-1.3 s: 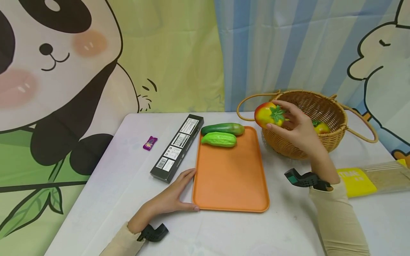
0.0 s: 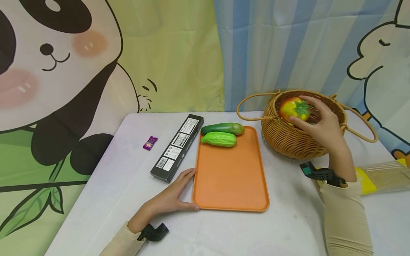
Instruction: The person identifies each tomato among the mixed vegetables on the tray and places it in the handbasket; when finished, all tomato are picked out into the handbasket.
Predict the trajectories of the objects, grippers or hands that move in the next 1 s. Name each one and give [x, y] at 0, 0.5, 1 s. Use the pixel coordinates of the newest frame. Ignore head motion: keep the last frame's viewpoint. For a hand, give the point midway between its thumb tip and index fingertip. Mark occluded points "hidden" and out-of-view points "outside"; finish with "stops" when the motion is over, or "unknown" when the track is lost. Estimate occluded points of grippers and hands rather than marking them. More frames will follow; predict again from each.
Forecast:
red and yellow tomato: [295, 110] [297, 116] [298, 119]

